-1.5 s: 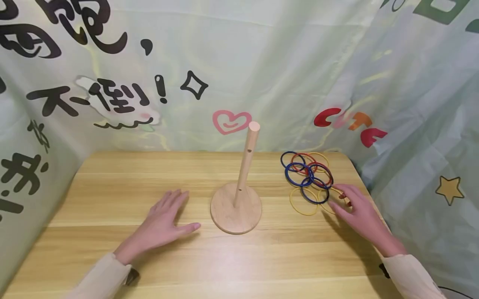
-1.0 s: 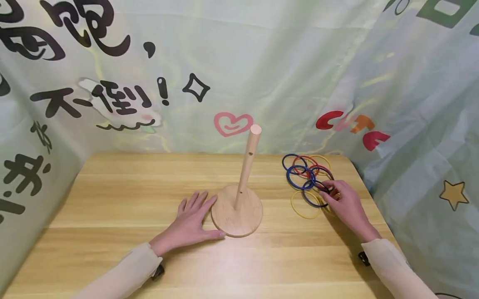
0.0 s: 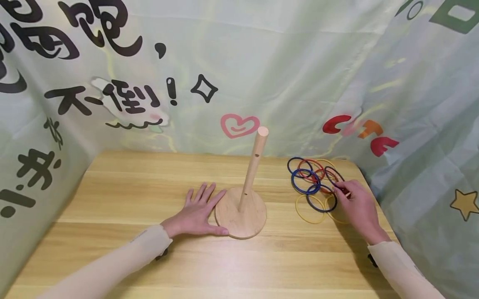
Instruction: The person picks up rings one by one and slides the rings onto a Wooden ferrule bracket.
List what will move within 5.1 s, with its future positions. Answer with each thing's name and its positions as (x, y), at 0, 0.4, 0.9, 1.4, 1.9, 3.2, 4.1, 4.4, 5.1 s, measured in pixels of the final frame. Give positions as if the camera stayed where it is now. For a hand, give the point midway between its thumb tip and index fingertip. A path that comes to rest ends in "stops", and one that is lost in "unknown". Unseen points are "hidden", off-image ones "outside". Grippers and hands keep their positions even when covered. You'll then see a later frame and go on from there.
blue plastic ring: (335, 179) (328, 179) (300, 180) (283, 151) (262, 146) (241, 204) (240, 209) stops
right hand: (339, 188) (344, 183) (324, 175) (308, 144) (284, 137) (255, 195) (258, 199) (277, 193) (304, 188)

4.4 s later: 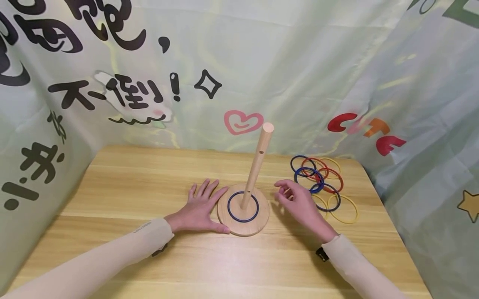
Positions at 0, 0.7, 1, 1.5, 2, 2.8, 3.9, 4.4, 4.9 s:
blue plastic ring: (308, 179) (308, 179) (308, 179) (309, 169) (294, 186) (298, 161) (258, 165) (251, 186) (245, 199)
right hand: (280, 191) (307, 187) (306, 190) (313, 178) (311, 179) (316, 151) (275, 155) (266, 177) (261, 191)

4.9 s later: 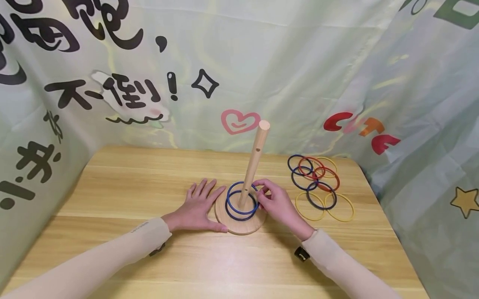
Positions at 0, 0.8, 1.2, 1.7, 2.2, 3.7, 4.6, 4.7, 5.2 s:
blue plastic ring: (321, 195) (321, 195) (321, 195) (321, 195) (322, 194) (307, 200) (294, 173) (290, 165) (264, 144)
right hand: (258, 190) (256, 197) (271, 195) (309, 197) (319, 205) (319, 199) (312, 163) (310, 155) (288, 138)

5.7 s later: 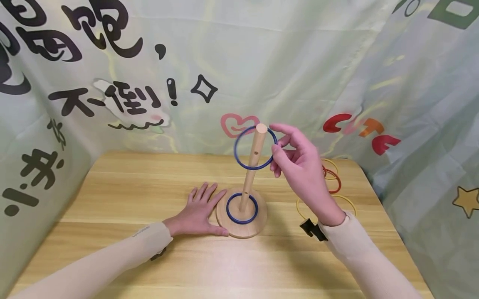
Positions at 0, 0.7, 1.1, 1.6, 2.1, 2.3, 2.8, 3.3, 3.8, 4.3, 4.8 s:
blue plastic ring: (256, 148) (249, 174) (246, 193) (243, 206) stops
red plastic ring: (311, 170) (311, 170) (311, 170) (311, 170) (311, 170) (311, 170) (311, 170) (311, 170) (313, 168) (315, 166) (304, 180)
right hand: (276, 137) (266, 166) (262, 187) (258, 200) (258, 203) (264, 200) (296, 187) (312, 177) (311, 179) (316, 176) (315, 177)

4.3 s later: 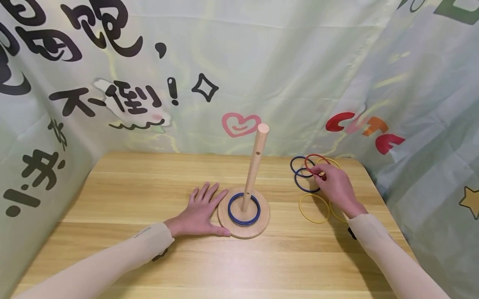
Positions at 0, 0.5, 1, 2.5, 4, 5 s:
red plastic ring: (317, 165) (306, 180) (297, 184) (251, 168) (244, 207) (245, 207)
right hand: (318, 176) (317, 177) (316, 175) (270, 161) (259, 201) (309, 215)

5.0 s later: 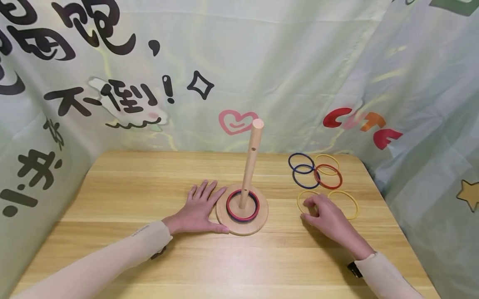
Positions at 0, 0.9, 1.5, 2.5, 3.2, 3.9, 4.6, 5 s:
yellow plastic ring: (312, 204) (298, 208) (270, 222) (257, 142) (247, 155) (245, 192) (243, 205) (242, 205)
right hand: (307, 212) (302, 213) (285, 207) (281, 134) (268, 148) (262, 186) (259, 198) (262, 197)

